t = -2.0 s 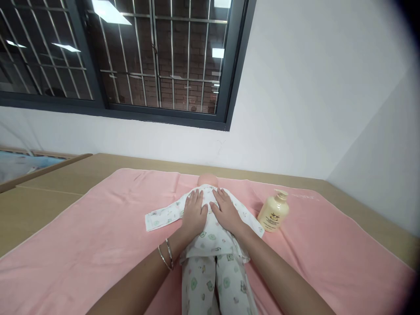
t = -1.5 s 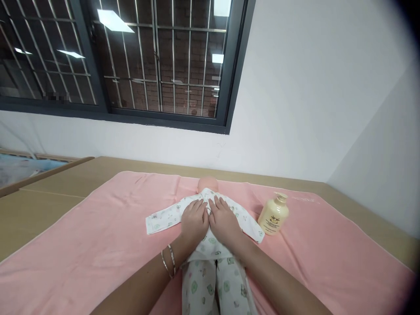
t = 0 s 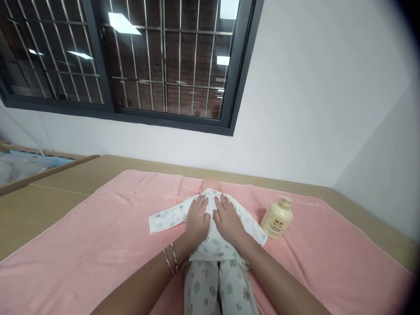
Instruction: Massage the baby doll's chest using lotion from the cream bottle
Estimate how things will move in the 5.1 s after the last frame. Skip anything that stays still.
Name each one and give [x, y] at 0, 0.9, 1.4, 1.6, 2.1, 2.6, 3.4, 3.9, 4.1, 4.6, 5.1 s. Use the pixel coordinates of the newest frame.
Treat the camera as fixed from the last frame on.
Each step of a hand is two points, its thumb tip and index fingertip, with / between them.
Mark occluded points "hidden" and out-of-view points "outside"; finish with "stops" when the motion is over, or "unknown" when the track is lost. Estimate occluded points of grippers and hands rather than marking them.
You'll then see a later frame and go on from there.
baby doll in white patterned pajamas: [212, 242] [213, 242] [213, 242] [213, 242] [212, 242] [214, 242] [213, 242] [213, 241] [212, 241] [208, 236] [208, 233]

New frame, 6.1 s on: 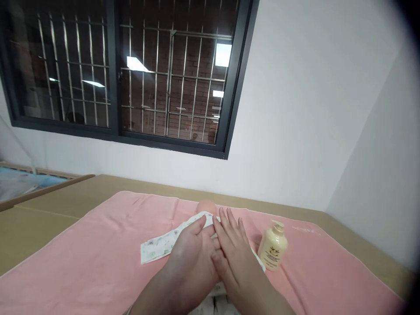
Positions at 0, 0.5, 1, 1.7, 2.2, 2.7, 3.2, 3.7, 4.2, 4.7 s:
baby doll in white patterned pajamas: [205, 261] [205, 261] [205, 261] [204, 262] [207, 260] [206, 265] [208, 274] stops
left hand: [213, 215]/[237, 219] [203, 219]/[231, 213] [215, 221]/[227, 210] unknown
right hand: [211, 253]/[211, 219] [213, 249]/[219, 209] [184, 278]/[190, 229] [205, 232]/[203, 214] [210, 231]/[210, 218] [214, 232]/[212, 222] [211, 237]/[213, 224] [212, 232]/[212, 220] [215, 229]/[214, 218] [213, 235]/[213, 229]

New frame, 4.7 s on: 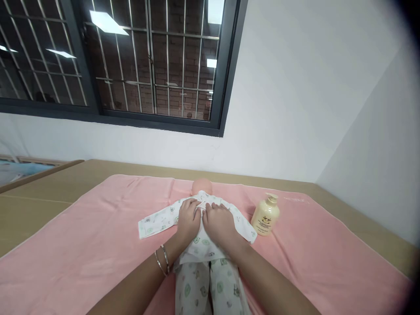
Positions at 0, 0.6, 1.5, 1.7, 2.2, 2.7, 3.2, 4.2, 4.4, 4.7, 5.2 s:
right hand: [206, 211]/[206, 206] [207, 208]/[210, 197] [206, 208]/[204, 196] [204, 212]/[202, 199] [205, 209]/[202, 198] [205, 211]/[202, 201] [206, 213]/[200, 204] [206, 209]/[205, 198] [206, 209]/[206, 198] [205, 210]/[208, 198] [206, 212]/[205, 202]

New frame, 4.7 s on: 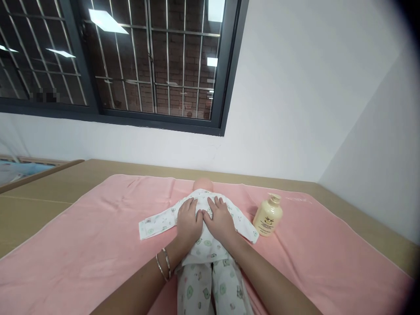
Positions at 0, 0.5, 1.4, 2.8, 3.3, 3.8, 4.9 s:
left hand: [198, 210]/[198, 199] [197, 210]/[201, 207] [201, 211]/[203, 200] [197, 209]/[199, 198] [212, 216]/[211, 204] [243, 182]/[251, 184] [200, 190]/[209, 188]
right hand: [206, 210]/[209, 197] [208, 212]/[206, 202] [208, 212]/[206, 199] [207, 210]/[205, 195] [284, 193]/[275, 179] unknown

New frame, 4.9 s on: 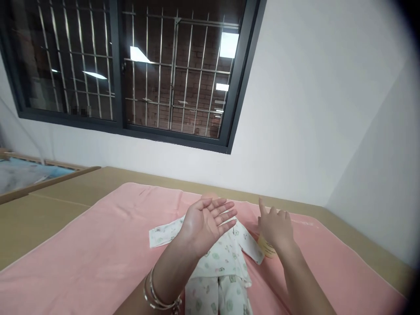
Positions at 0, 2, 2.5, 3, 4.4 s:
left hand: [214, 201]/[222, 200] [238, 242]/[247, 228] [209, 209]/[227, 212] [237, 243]/[238, 220] [204, 216]/[204, 208]
right hand: [263, 216]/[263, 200] [211, 280]/[214, 242] [203, 280]/[213, 242] [218, 283]/[220, 232] [215, 219]/[211, 210]

